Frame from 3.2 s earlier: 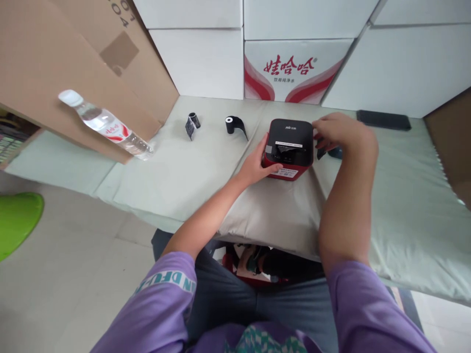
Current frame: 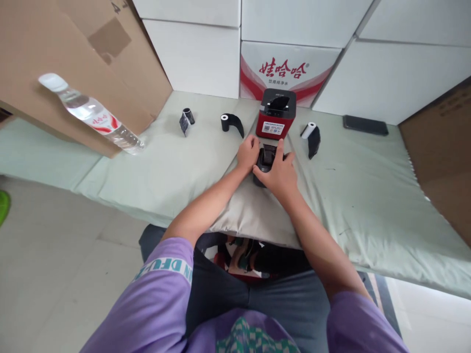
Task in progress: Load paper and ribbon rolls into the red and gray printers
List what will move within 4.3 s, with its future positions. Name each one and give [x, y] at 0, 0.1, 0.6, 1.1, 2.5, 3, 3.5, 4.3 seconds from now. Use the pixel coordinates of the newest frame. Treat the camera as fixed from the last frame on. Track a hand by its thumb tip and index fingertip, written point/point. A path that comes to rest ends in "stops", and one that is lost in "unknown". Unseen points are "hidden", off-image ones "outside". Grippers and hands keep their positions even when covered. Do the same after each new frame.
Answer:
left hand: [257, 136]/[260, 144] [258, 136]/[261, 143] [260, 155]/[265, 154] [257, 164]/[265, 154] stops
right hand: [255, 166]/[281, 138] [254, 167]/[281, 140] [293, 144]/[285, 145] [286, 151]/[279, 151] [278, 156]/[274, 153] [277, 154]/[281, 138] [277, 151]/[279, 145] [280, 158]/[278, 145]

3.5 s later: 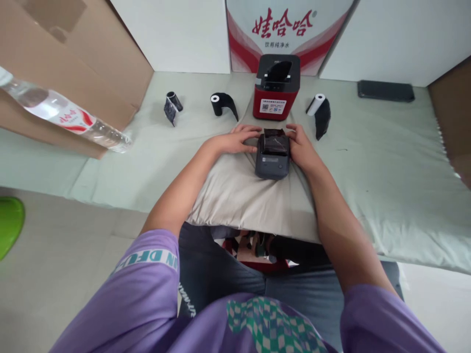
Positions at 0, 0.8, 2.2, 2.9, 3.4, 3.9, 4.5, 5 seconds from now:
black ribbon roll with white core: hidden hidden hidden [275, 127] [263, 136] [176, 102] [182, 113] [185, 103]
left hand: [257, 152]/[263, 139] [257, 151]/[263, 138] [256, 151]/[260, 136] [256, 148]/[260, 137] [264, 144]/[274, 125] [256, 126]/[248, 115] [193, 104]/[181, 115] [194, 93]/[184, 97]
right hand: [278, 135]/[281, 127] [282, 143]/[280, 128] [269, 148]/[272, 140] [275, 135]/[281, 127] [262, 142]/[263, 129] [322, 122]/[325, 106] [315, 131]/[328, 121] [318, 110]/[320, 101]

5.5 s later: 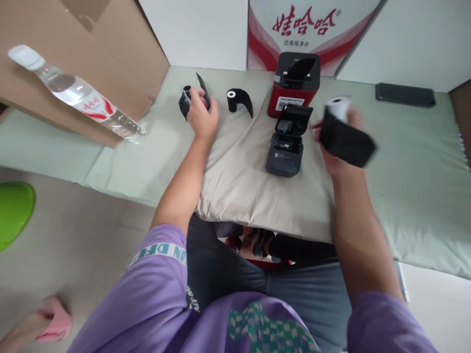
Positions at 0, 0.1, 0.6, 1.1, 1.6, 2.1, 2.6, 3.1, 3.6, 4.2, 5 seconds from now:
small gray printer: [286, 151] [286, 151] [286, 151] [286, 151] [285, 152] [284, 153] [281, 153] [279, 153] [285, 149] [285, 146] [353, 112]
white paper roll with black tail: [338, 116] [296, 130] [288, 140] [286, 143] hidden hidden hidden hidden hidden hidden hidden
left hand: [213, 90]/[204, 94] [213, 88]/[203, 94] [215, 95]/[210, 99] [233, 101]/[229, 108] [257, 120]/[252, 124] [259, 123]/[255, 128] [252, 123]/[250, 129] [246, 116]/[244, 123] [247, 119]/[246, 125] stops
right hand: [312, 129]/[317, 112] [294, 137]/[299, 123] [288, 142]/[290, 134] [310, 118]/[309, 112] [315, 121]/[300, 132] [314, 133]/[288, 128] [272, 149]/[275, 142] [267, 163]/[280, 134] [265, 168]/[303, 137] [270, 161]/[291, 139] [333, 129]/[364, 107]

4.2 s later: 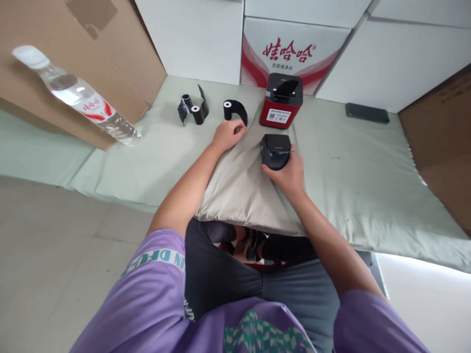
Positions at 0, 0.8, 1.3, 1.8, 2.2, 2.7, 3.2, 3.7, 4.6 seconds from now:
red and black printer: [281, 101] [281, 101] [281, 101] [282, 100] [292, 118] [284, 150] stops
small gray printer: [276, 152] [329, 125] stops
left hand: [242, 130]/[243, 133] [242, 129]/[243, 133] [242, 128]/[244, 131] [269, 90]/[273, 94] [271, 126]/[275, 115] [264, 147]/[264, 127] [261, 152]/[269, 124] [265, 151]/[269, 121] [266, 152]/[254, 162]
right hand: [263, 165]/[281, 146] [315, 139]/[338, 121] [334, 122]/[364, 105] [277, 103]/[287, 90] [284, 144]/[312, 115] [309, 155]/[315, 135] [315, 140]/[313, 136] [314, 138]/[310, 137] [314, 138]/[307, 139]

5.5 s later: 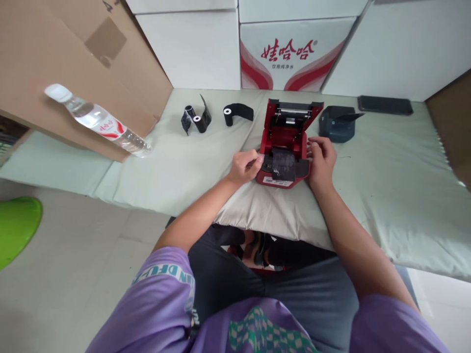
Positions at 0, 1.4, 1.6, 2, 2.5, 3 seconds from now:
black ribbon roll with white core: [283, 160] [278, 147] [255, 152] [253, 149] [229, 128] [227, 128]
left hand: [263, 156]/[254, 167] [259, 146]/[256, 154] [250, 150]/[256, 143] [247, 150]/[253, 147] [229, 125]/[233, 127] [229, 123]/[228, 129]
right hand: [312, 139]/[308, 142] [278, 148]/[277, 143] [258, 158]/[251, 148] [254, 153]/[250, 136] [206, 236]/[207, 234] [203, 278]/[208, 280]

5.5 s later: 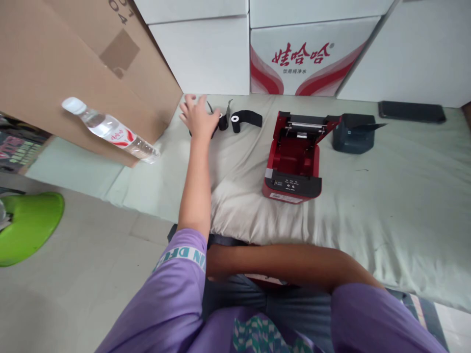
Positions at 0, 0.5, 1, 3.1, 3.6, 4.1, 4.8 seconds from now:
paper roll with curved black tail: [237, 123] [235, 122] [218, 66] [297, 162] [298, 161] [295, 166] [297, 172]
left hand: [219, 109]/[210, 103] [240, 123]/[235, 117] [212, 57]/[203, 27] [292, 164]/[292, 164] [293, 161]/[296, 161] [294, 163]/[295, 167] [285, 207]/[302, 167]

